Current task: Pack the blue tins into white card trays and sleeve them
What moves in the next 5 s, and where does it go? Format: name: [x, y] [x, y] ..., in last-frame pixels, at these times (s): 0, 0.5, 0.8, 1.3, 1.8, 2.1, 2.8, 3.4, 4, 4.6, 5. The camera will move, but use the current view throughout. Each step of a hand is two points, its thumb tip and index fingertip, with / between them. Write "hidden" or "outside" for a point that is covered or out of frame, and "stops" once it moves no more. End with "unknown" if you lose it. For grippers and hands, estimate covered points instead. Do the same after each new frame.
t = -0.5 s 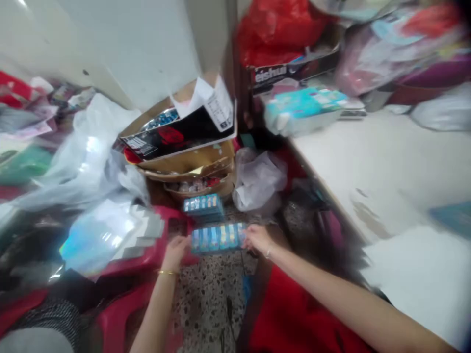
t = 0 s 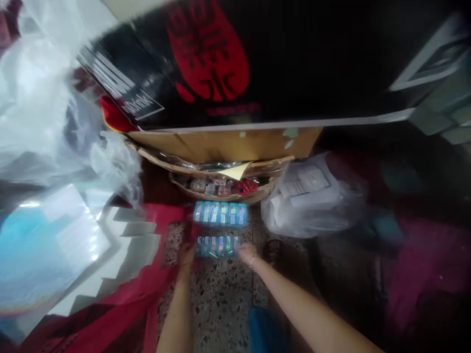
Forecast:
sleeved tray of blue tins: [218, 246] [231, 232] [231, 232] [231, 232] [231, 232] [231, 232] hidden hidden hidden hidden hidden
right hand: [235, 242]/[237, 250] outside unknown

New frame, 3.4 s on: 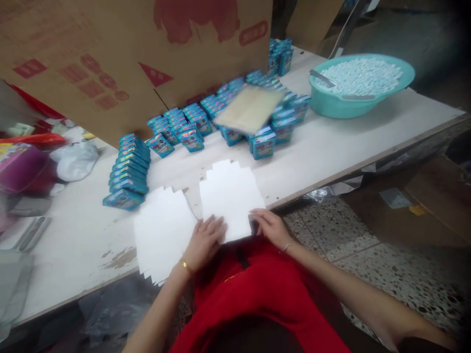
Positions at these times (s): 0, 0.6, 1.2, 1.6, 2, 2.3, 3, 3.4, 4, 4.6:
white and teal card tray: [230, 199] [236, 196] [233, 191] [229, 185] [225, 187] stops
left hand: [223, 246]/[229, 226] [222, 225]/[227, 224] [237, 222]/[238, 218] [235, 215]/[234, 211] [225, 224]/[200, 207] [235, 216]/[216, 204] [232, 215]/[217, 201] [208, 204]/[215, 205] [225, 201]/[225, 195] [220, 202]/[218, 205]
right hand: [259, 217]/[252, 216] [259, 219]/[250, 218] [260, 225]/[246, 219] [254, 216]/[242, 210] [251, 216]/[237, 209] [244, 215]/[233, 210] [239, 214]/[240, 218] [260, 198]/[259, 201] [239, 202]/[237, 203] [241, 204]/[233, 201]

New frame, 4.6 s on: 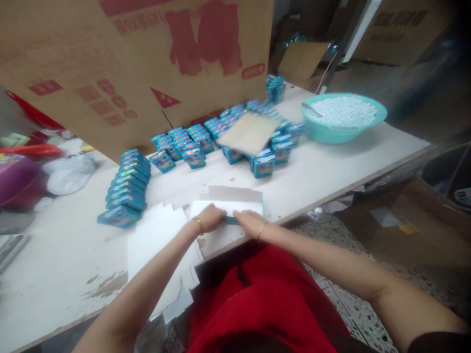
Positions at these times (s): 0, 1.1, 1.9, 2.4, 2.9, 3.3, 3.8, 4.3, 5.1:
white and teal card tray: [230, 207] [235, 210] [233, 218] [230, 213] [227, 209] [232, 208] [230, 206] [239, 214] [233, 214]
left hand: [223, 221]/[221, 223] [241, 264]/[246, 243] [222, 249]/[231, 240] [232, 236]/[234, 233] [230, 230]/[213, 218] [228, 230]/[216, 213] [229, 228]/[208, 214] [232, 219]/[229, 226] [228, 229]/[225, 233]
right hand: [244, 223]/[236, 219] [248, 244]/[251, 241] [248, 235]/[242, 237] [251, 242]/[242, 237] [243, 228]/[240, 217] [243, 235]/[237, 236] [243, 235]/[239, 237] [263, 204]/[253, 206] [244, 223]/[247, 222]

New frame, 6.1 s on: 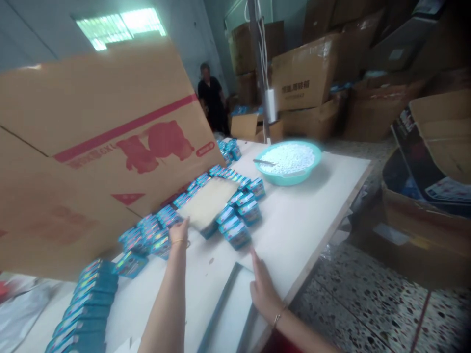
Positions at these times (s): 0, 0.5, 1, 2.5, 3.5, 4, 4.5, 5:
white and teal card tray: [232, 312] [256, 297] [269, 289] [268, 289] [268, 289] [268, 289] [275, 290] [262, 279]
bunch of three blue tins: [235, 230] [236, 228] [234, 222] [253, 244] stops
bunch of three blue tins: [248, 209] [248, 209] [248, 209] [245, 206] [246, 209] [245, 211] [255, 242] [270, 291]
right hand: [257, 282]/[254, 252] [261, 294]/[272, 259] [284, 285]/[270, 251] [252, 192]/[244, 191] [255, 199]/[247, 194] [269, 202]/[259, 196] [282, 278]/[274, 258] [284, 281]/[272, 262]

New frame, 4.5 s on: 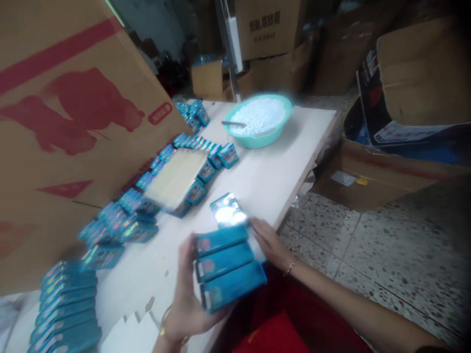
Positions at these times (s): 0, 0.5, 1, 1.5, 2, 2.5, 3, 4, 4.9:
white and teal card tray: [252, 245] [240, 240] [239, 236] [237, 234] [237, 235] [238, 234] [233, 242] stops
bunch of three blue tins: [229, 209] [247, 250] [247, 244] [237, 241] [239, 243] [245, 246] [240, 253] stops
clear plastic sleeve: hidden hidden hidden hidden hidden hidden hidden [138, 244] [129, 313]
right hand: [256, 236]/[248, 220] [257, 238]/[247, 224] [259, 242]/[249, 225] [259, 248]/[249, 226] [261, 252]/[250, 224] [258, 244]/[252, 224] [206, 196]/[207, 194] [148, 246]/[157, 246] outside/[138, 323]

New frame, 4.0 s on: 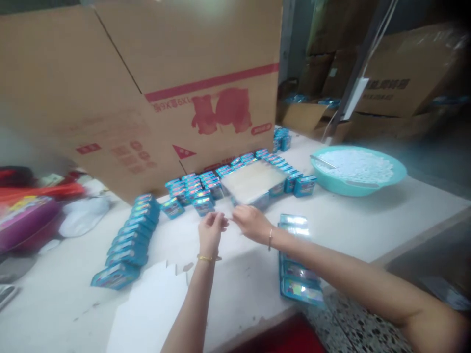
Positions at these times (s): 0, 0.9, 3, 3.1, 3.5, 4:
white and teal card tray: [297, 264] [297, 264] [213, 309] outside outside outside
bunch of three blue tins: [295, 234] [295, 234] [182, 272] [178, 308] [238, 310] [243, 299]
bunch of three blue tins: [300, 279] [300, 279] outside outside outside outside
clear plastic sleeve: [226, 210] [225, 254] [259, 251] [256, 280] [255, 260] [251, 248]
left hand: [223, 210]/[222, 215] [213, 270]/[208, 288] [170, 331]/[188, 315] [160, 351]/[175, 332] [223, 347]/[225, 311] [235, 337]/[230, 300]
right hand: [232, 216]/[235, 221] [212, 268]/[217, 266] [254, 287]/[245, 286] [255, 290]/[244, 284] [255, 280]/[254, 288] [251, 271]/[247, 273]

